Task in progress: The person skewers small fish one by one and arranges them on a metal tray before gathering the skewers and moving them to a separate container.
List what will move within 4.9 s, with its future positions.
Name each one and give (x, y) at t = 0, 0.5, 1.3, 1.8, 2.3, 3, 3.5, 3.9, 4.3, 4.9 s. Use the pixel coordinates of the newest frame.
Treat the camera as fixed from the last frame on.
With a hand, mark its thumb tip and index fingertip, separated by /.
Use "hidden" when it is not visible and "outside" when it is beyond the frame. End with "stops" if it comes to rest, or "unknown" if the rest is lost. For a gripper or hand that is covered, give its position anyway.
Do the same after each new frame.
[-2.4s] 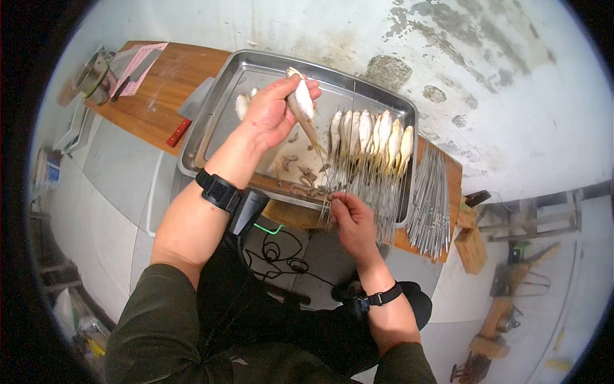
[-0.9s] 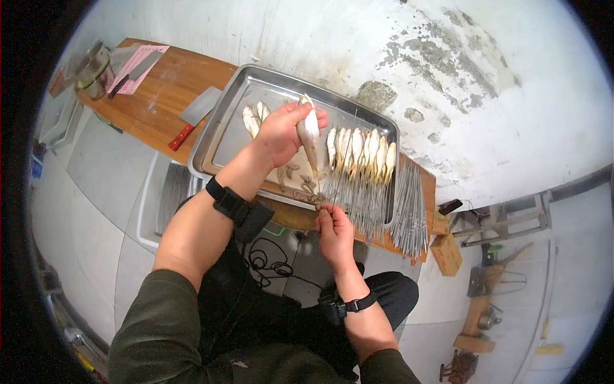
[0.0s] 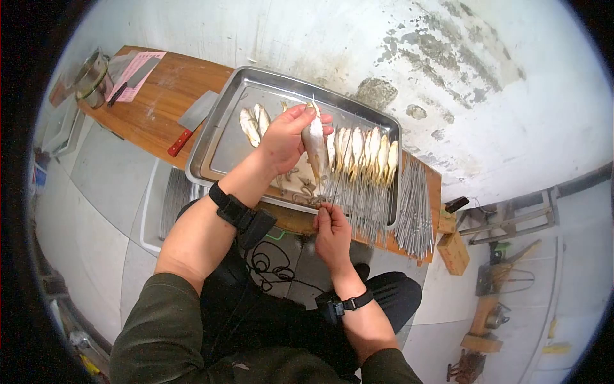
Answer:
small pale fish: (314, 137) (319, 128) (314, 122) (304, 115) (303, 109) (302, 106) (307, 106) (308, 107) stops
pair of thin metal skewers: (319, 190) (328, 181) (321, 178) (316, 172) (314, 169) (313, 167) (316, 168) stops
left hand: (311, 109)/(319, 110) (308, 111)/(321, 112) (313, 123)/(320, 123) (305, 114)/(310, 117) (305, 116)/(308, 111) (306, 114)/(307, 106) (312, 116)/(314, 109) (314, 117)/(316, 110) stops
right hand: (321, 209)/(317, 208) (330, 210)/(330, 202) (336, 204)/(330, 202) (339, 215)/(338, 202) (336, 217)/(336, 204) (337, 217)/(336, 206) (339, 218)/(337, 205) (336, 216)/(335, 205) (328, 213)/(329, 204) (326, 207)/(327, 199)

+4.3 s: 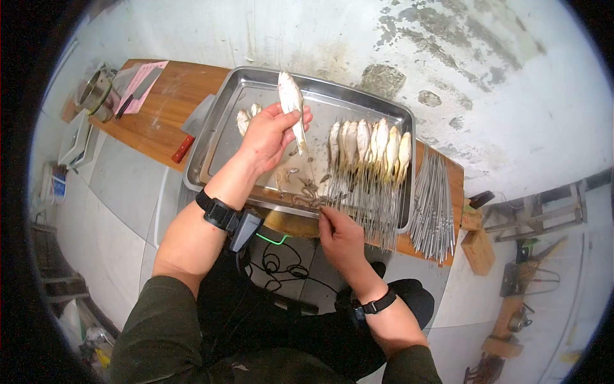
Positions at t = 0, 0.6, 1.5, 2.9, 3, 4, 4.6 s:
small pale fish: (291, 103) (294, 105) (297, 109) (296, 115) (296, 116) (299, 119) (299, 122)
pair of thin metal skewers: (308, 171) (309, 171) (312, 172) (314, 177) stops
right hand: (322, 219)/(324, 209) (319, 213)/(321, 203) (321, 204)/(322, 196) (322, 204)/(317, 202) (323, 204)/(317, 202) (327, 200)/(327, 195) (325, 197)/(326, 191)

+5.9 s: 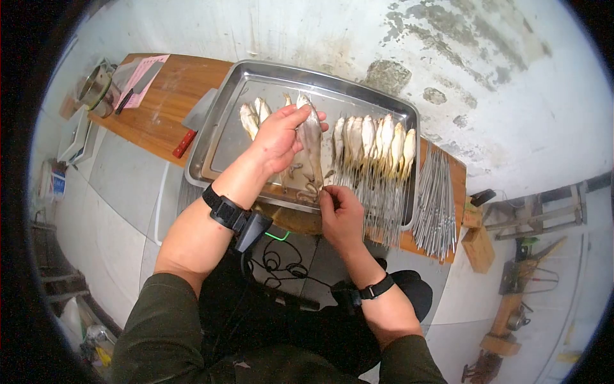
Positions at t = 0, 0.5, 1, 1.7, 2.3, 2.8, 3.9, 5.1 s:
small pale fish: (309, 132) (313, 135) (295, 126) (299, 129) (386, 130) (367, 130) (368, 136) (368, 136)
pair of thin metal skewers: (319, 185) (321, 188) (307, 183) (309, 190) (383, 186) (367, 179) (365, 185) (365, 185)
left hand: (306, 106)/(315, 109) (312, 112)/(321, 117) (299, 104)/(309, 110) (297, 106)/(306, 112) (259, 95)/(264, 97) (235, 94)/(239, 98) (248, 102)/(251, 105) (245, 126)/(258, 113)
right hand: (324, 194)/(327, 190) (327, 190)/(329, 188) (319, 359)/(288, 350) (317, 216)/(326, 200) (381, 197)/(376, 194) (364, 183)/(362, 181) (436, 212)/(433, 214) (401, 219)/(405, 213)

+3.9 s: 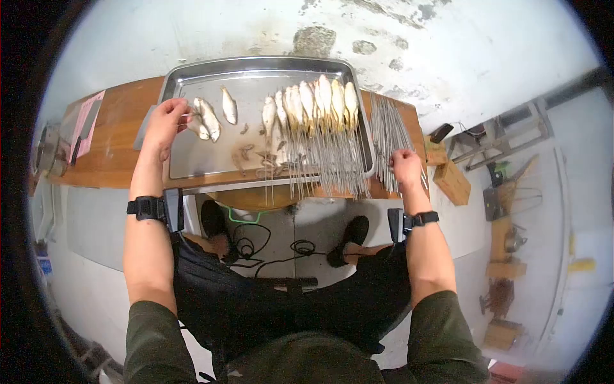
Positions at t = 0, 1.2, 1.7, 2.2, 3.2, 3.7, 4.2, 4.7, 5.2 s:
small pale fish with yellow tail: (200, 128) (200, 128) (200, 128) (199, 128) (200, 128) (198, 130) (192, 122) (234, 112) (238, 95)
pair of thin metal skewers: hidden hidden hidden hidden (392, 108) (375, 157) (342, 145) (284, 149) (280, 147)
left hand: (185, 101)/(189, 104) (190, 127)/(198, 112) (189, 123)/(196, 111) (193, 118)/(196, 114) (201, 111)/(186, 122) (195, 118)/(189, 125) (188, 117)/(190, 119) (231, 105)/(235, 102) (235, 92)/(238, 89)
right hand: (395, 152)/(393, 155) (364, 169)/(365, 162) (368, 166)/(368, 164) (373, 166)/(372, 167) (398, 144)/(397, 139) (384, 183)/(384, 178) (353, 175)/(349, 171) (308, 187)/(308, 185) (304, 185)/(304, 184)

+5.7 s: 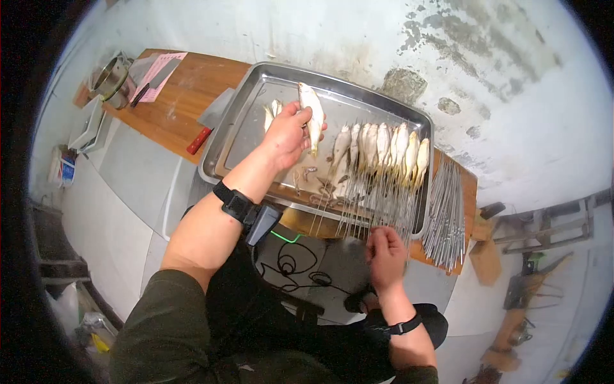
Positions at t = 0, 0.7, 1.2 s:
pair of thin metal skewers: (372, 197) (355, 186) (351, 181)
right hand: (379, 230)/(372, 229) (355, 228)/(355, 227) (355, 229)/(357, 228)

